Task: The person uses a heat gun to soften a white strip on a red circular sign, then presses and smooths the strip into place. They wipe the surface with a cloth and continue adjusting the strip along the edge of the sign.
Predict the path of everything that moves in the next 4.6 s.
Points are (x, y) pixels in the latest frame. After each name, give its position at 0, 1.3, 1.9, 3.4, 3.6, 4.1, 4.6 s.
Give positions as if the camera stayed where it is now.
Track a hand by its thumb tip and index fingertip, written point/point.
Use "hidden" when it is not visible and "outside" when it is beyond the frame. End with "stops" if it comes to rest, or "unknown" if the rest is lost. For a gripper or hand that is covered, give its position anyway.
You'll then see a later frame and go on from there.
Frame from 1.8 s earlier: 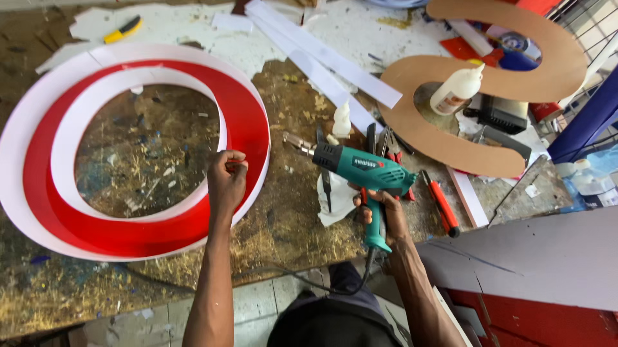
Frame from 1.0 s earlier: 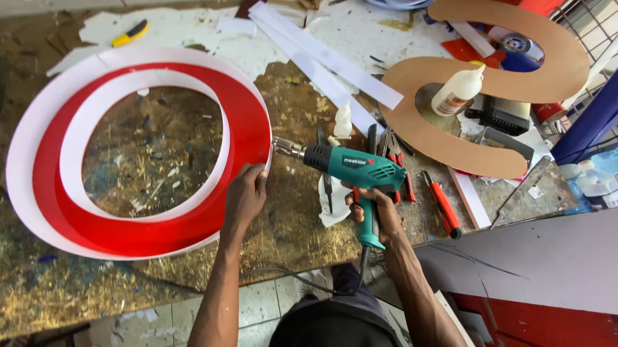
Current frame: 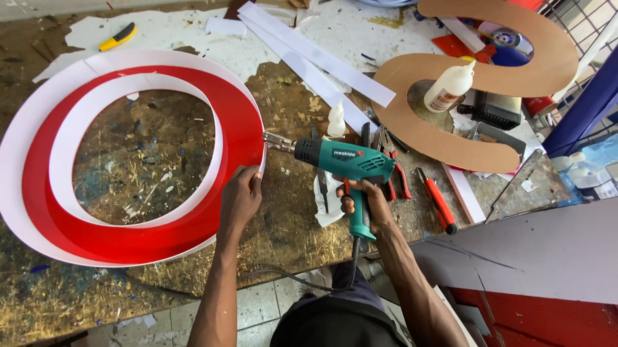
teal heat gun: (350, 162) (355, 180) (353, 174) (358, 171) (357, 169) (367, 170) (369, 173)
left hand: (258, 176)/(261, 170) (251, 179)/(258, 170) (249, 178)/(258, 169) (251, 177)/(257, 166) (262, 173)/(261, 162) (266, 162)/(264, 162) (254, 145)/(259, 159)
right hand: (349, 177)/(337, 186) (355, 196)/(343, 204) (355, 193)/(341, 195) (361, 194)/(342, 189) (361, 193)/(341, 187) (370, 193)/(350, 185) (371, 197)/(351, 188)

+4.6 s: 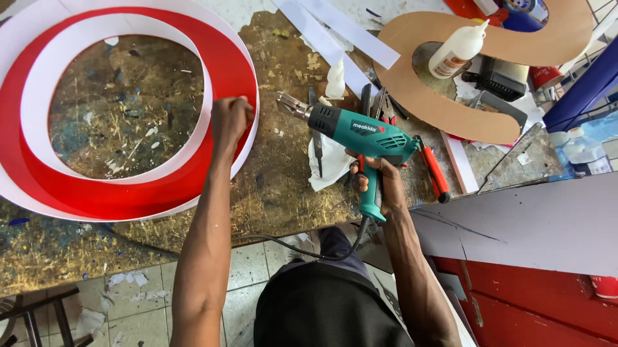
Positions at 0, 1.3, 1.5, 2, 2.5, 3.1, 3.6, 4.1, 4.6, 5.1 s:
teal heat gun: (368, 136) (368, 136) (371, 137) (365, 138) (362, 139) (368, 129) (354, 159) (351, 152) (352, 103) (363, 132)
left hand: (247, 101)/(252, 117) (260, 97)/(260, 108) (239, 90)/(246, 98) (247, 101)/(254, 105) (245, 104)/(252, 113) (209, 110)/(220, 122) (226, 143)/(237, 137) (205, 147)/(216, 137) (216, 149)/(215, 143) (252, 117)/(245, 130)
right hand: (368, 161)/(347, 151) (368, 160)/(350, 156) (370, 154)/(353, 163) (365, 160)/(349, 158) (364, 156)/(346, 164) (366, 153)/(346, 143) (356, 179)/(343, 184) (351, 172)/(337, 178) (350, 127)/(334, 126) (361, 155)/(347, 154)

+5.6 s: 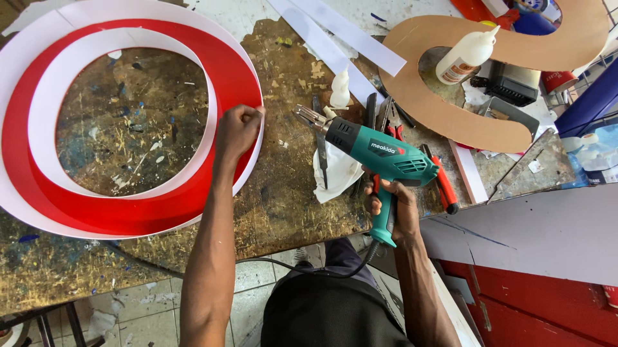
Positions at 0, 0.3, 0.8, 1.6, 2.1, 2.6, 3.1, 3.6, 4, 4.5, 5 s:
teal heat gun: (386, 156) (385, 154) (383, 153) (376, 130) (346, 145) (325, 83) (281, 51) stops
red and white circular sign: (126, 120) (126, 124) (126, 124) (126, 124) (126, 124) (126, 123) (113, 132) (107, 130) (117, 142) (118, 148) (146, 148)
left hand: (261, 118)/(261, 118) (252, 107)/(258, 114) (248, 96)/(256, 95) (232, 122)/(241, 126) (352, 183)/(346, 156) (262, 155)/(249, 133) (229, 197)/(231, 175) (236, 157)/(240, 158) (238, 176)/(239, 185) (239, 187)/(237, 198) (273, 186)/(269, 190)
right hand: (384, 183)/(365, 176) (384, 179)/(367, 174) (382, 181)/(367, 176) (364, 174)/(362, 150) (338, 180)/(338, 210) (308, 109)/(314, 92) (278, 59)/(264, 66) (261, 119)/(253, 110) (248, 142)/(250, 141) (246, 160)/(248, 158) (277, 157)/(277, 157)

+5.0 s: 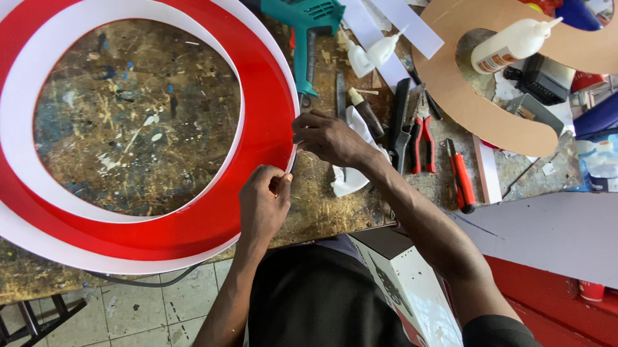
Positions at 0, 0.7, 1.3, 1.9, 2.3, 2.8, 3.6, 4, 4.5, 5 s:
teal heat gun: (304, 12) (304, 12) (304, 12) (304, 12) (301, 8) (318, 22) stops
red and white circular sign: (135, 120) (144, 126) (128, 125) (128, 125) (128, 125) (127, 121) (134, 122) (134, 121) (139, 126) (146, 143)
left hand: (288, 176)/(285, 181) (290, 194)/(284, 194) (296, 242)/(285, 205) outside (291, 169)/(287, 150) (292, 185)/(295, 169) (286, 183)/(282, 184) (282, 180)/(281, 189) (288, 172)/(288, 168) (272, 198)/(268, 206)
right hand: (295, 145)/(296, 144) (313, 166)/(309, 165) (315, 178)/(313, 176) outside outside (272, 87)/(257, 41) (300, 143)/(288, 122) (291, 154)/(285, 145) (305, 146)/(286, 140) (295, 153)/(291, 135)

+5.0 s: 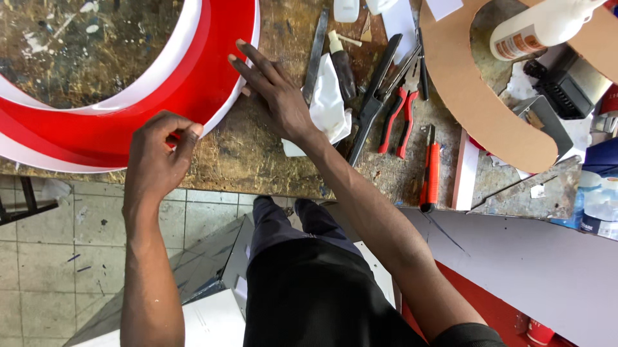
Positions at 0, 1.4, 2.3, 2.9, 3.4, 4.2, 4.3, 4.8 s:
red and white circular sign: (87, 34) outside outside (87, 2) outside outside outside outside
left hand: (200, 128)/(197, 137) (229, 119)/(231, 125) (236, 111)/(244, 103) (235, 113)/(242, 99) (240, 102)/(249, 86) (242, 96)/(247, 62) (244, 95)/(247, 57) (245, 46)/(249, 31)
right hand: (245, 87)/(234, 59) (254, 89)/(253, 102) (252, 83)/(251, 100) (270, 90)/(266, 85) (255, 91)/(254, 91) (259, 91)/(257, 84) (257, 90)/(256, 85) (263, 88)/(259, 90)

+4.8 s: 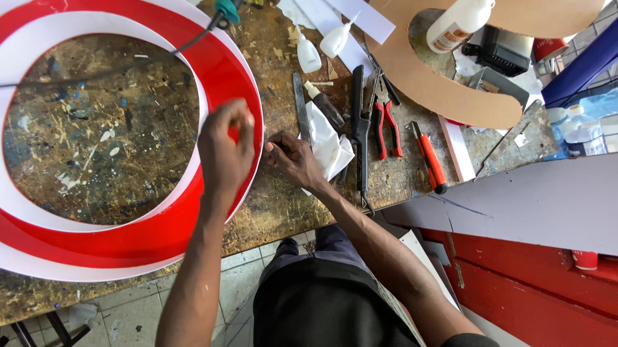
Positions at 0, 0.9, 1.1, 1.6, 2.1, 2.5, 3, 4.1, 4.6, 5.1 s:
teal heat gun: (228, 9) outside outside outside outside outside hidden hidden hidden hidden
red and white circular sign: (99, 131) (84, 131) (92, 130) (125, 135) (128, 137) (134, 139) (150, 135) (163, 129) stops
left hand: (249, 119)/(248, 106) outside/(204, 15) outside/(205, 22) outside outside (262, 104)/(256, 85) (318, 157)/(315, 142) (304, 172)/(309, 158) (306, 165)/(309, 163) (305, 164)/(305, 172)
right hand: (269, 145)/(265, 147) (245, 97)/(249, 70) (260, 107)/(245, 61) (289, 112)/(276, 68) (281, 97)/(276, 75) (288, 99)/(291, 81) (300, 106)/(301, 89) (315, 132)/(309, 116) stops

